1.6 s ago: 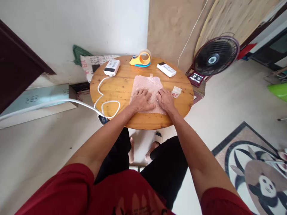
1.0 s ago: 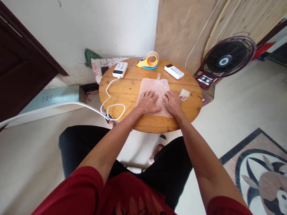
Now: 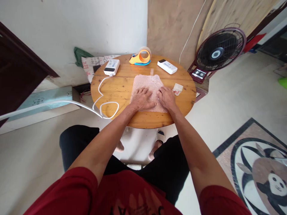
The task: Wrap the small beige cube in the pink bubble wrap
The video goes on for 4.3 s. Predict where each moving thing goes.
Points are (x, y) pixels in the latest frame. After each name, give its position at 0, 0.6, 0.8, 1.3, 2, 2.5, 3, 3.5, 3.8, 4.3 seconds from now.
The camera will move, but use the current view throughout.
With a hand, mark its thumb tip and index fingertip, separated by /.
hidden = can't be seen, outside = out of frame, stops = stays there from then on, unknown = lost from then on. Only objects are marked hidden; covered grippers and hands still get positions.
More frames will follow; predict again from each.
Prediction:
small beige cube: (178, 90) (178, 90) (178, 90) (178, 90) (178, 90) (177, 87) (147, 93) (164, 82) stops
left hand: (155, 104)/(152, 93) (155, 104)/(152, 93) (155, 104)/(152, 93) (155, 105)/(152, 92) (160, 103)/(159, 92) (160, 105)/(159, 93) (159, 99)/(158, 92) (160, 104)/(159, 92) stops
right hand: (159, 92)/(158, 92) (159, 91)/(158, 91) (159, 91)/(158, 91) (160, 92)/(159, 91) (162, 92)/(160, 90) (173, 91)/(176, 79) (145, 91)/(150, 90) (161, 83)/(162, 79) (162, 85)/(165, 76) (165, 86)/(166, 77)

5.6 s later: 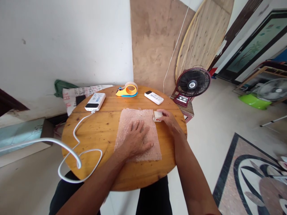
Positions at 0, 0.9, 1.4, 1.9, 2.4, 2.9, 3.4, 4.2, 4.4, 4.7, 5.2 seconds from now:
small beige cube: (157, 116) (155, 119) (155, 120) (155, 119) (156, 119) (157, 119) (157, 119) (157, 119) (155, 119) (163, 115) (137, 128)
left hand: (152, 144)/(149, 128) (152, 144)/(149, 128) (152, 144)/(149, 128) (152, 144)/(149, 128) (152, 143)/(150, 128) (150, 144)/(150, 128) (142, 157)/(142, 136) (151, 154)/(149, 135) (151, 154)/(149, 136) (151, 154)/(148, 137) (151, 155)/(149, 134)
right hand: (159, 118)/(156, 112) (156, 123)/(152, 116) (158, 118)/(155, 109) (152, 120)/(150, 113) (145, 120)/(142, 121) (134, 124)/(133, 116) (138, 119)/(133, 115) (143, 124)/(137, 118) (156, 121)/(150, 114) (161, 119)/(160, 112) (137, 129)/(135, 122)

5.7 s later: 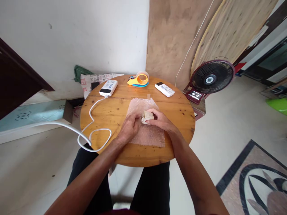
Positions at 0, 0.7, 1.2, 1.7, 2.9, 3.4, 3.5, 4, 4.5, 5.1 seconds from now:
pink bubble wrap sheet: (145, 124) (145, 124) (145, 124) (145, 124) (143, 119) (144, 113) stops
left hand: (137, 121)/(141, 114) (135, 122)/(140, 113) (138, 124)/(142, 113) (138, 123)/(140, 110) (137, 140)/(141, 130) (142, 116)/(141, 116) (143, 114)/(142, 115) (145, 115)/(143, 117) (145, 116)/(144, 115) (145, 117)/(144, 114)
right hand: (147, 122)/(146, 114) (146, 126)/(145, 116) (146, 123)/(145, 116) (149, 121)/(149, 111) (155, 136)/(154, 139) (156, 125)/(154, 124) (157, 121)/(159, 126) (158, 118)/(164, 123) (158, 119)/(161, 123) (147, 127)/(144, 124)

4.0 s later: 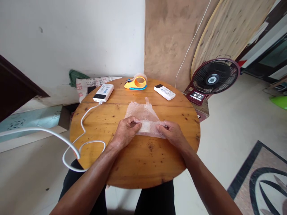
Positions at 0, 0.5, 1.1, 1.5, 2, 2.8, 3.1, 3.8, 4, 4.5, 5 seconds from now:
pink bubble wrap sheet: (144, 121) (144, 122) (144, 121) (142, 121) (139, 122) (141, 120) (144, 120) (150, 123) stops
left hand: (142, 125)/(140, 126) (143, 126)/(141, 125) (143, 127)/(142, 123) (133, 126)/(133, 117) (126, 133)/(119, 123) (138, 126)/(134, 128) (142, 127)/(140, 128) (146, 130)/(145, 134) (146, 131)/(146, 131) stops
right hand: (158, 126)/(165, 132) (158, 127)/(162, 132) (145, 139)/(142, 135) (149, 135)/(141, 130) (149, 134)/(140, 131) (145, 133)/(139, 131) (152, 134)/(142, 128) (164, 129)/(165, 122) (163, 129)/(164, 128) (159, 127)/(159, 129) (158, 127)/(159, 127)

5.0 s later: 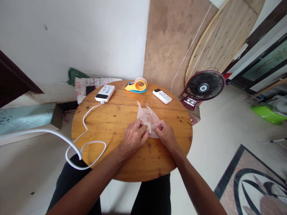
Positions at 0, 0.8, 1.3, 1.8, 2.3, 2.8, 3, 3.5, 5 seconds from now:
left hand: (147, 130)/(148, 130) (147, 131)/(149, 131) (146, 131)/(151, 129) (146, 132)/(147, 125) (148, 127)/(145, 122) (145, 130)/(145, 123) (146, 131)/(146, 123) (144, 134)/(147, 126) (144, 135)/(152, 126)
right hand: (156, 127)/(157, 127) (152, 122)/(156, 111) (152, 121)/(157, 111) (151, 120)/(156, 111) (153, 128)/(153, 111) (153, 131)/(151, 127) (150, 131)/(148, 127) (156, 127)/(151, 125) (153, 112)/(154, 109)

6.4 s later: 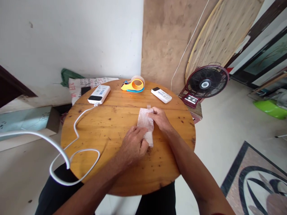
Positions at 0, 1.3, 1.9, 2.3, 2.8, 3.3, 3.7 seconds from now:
pink bubble wrap sheet: (146, 127) (145, 125) (145, 129) (145, 131) (144, 139) (144, 142) (144, 142)
left hand: (143, 139)/(150, 133) (142, 137)/(147, 131) (143, 137)/(145, 132) (142, 135)/(138, 122) (143, 137)/(142, 136) (135, 144)/(143, 134) (137, 146)/(143, 135)
right hand: (146, 114)/(150, 115) (146, 116)/(149, 115) (147, 128)/(149, 127) (148, 132)/(151, 131) (149, 145)/(148, 146) (150, 147)/(147, 148) (151, 148)/(146, 151)

